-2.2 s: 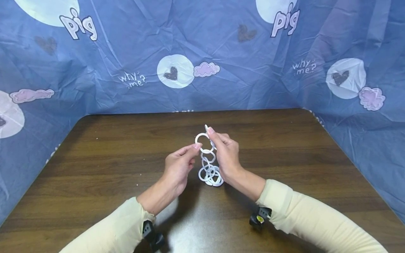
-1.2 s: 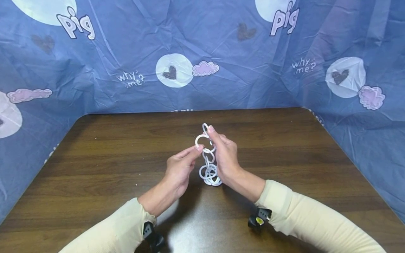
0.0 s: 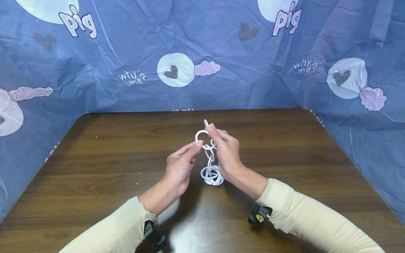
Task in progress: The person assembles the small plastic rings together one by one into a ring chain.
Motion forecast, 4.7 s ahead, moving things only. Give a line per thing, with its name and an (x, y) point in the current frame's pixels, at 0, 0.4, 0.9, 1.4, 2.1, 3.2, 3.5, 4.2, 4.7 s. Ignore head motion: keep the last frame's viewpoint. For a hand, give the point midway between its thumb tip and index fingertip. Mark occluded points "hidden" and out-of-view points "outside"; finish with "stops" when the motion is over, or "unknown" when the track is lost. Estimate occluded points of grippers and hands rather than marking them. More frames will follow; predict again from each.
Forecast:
white plastic ring chain: (211, 164) (211, 166) (210, 170) (213, 177) (210, 167) (209, 171) (209, 173) (206, 167) (206, 167)
white plastic ring: (207, 126) (206, 131) (207, 146) (212, 159) (220, 140) (210, 143) (204, 145) (198, 143) (196, 144)
left hand: (200, 141) (200, 141) (203, 153) (210, 165) (202, 148) (201, 150) (204, 149) (194, 145) (191, 145)
right hand: (206, 127) (204, 132) (204, 149) (210, 162) (216, 141) (207, 142) (203, 144) (211, 134) (218, 138)

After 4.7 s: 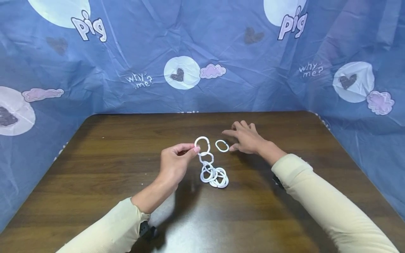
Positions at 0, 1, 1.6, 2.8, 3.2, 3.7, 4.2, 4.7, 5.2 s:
white plastic ring chain: (211, 169) (211, 169) (212, 168) (214, 167) (215, 168) (215, 172) (213, 170) (210, 166) (201, 168)
white plastic ring: (202, 145) (202, 146) (206, 145) (209, 143) (210, 144) (211, 149) (209, 150) (203, 149) (185, 150)
white plastic ring: (222, 145) (220, 146) (222, 128) (213, 131) (213, 131) (210, 134) (205, 136) (200, 135) (180, 136)
left hand: (197, 146) (197, 147) (201, 146) (206, 147) (208, 148) (210, 153) (197, 139) (194, 137) (177, 139)
right hand: (222, 140) (217, 145) (218, 128) (210, 130) (210, 131) (207, 133) (201, 135) (205, 136) (230, 138)

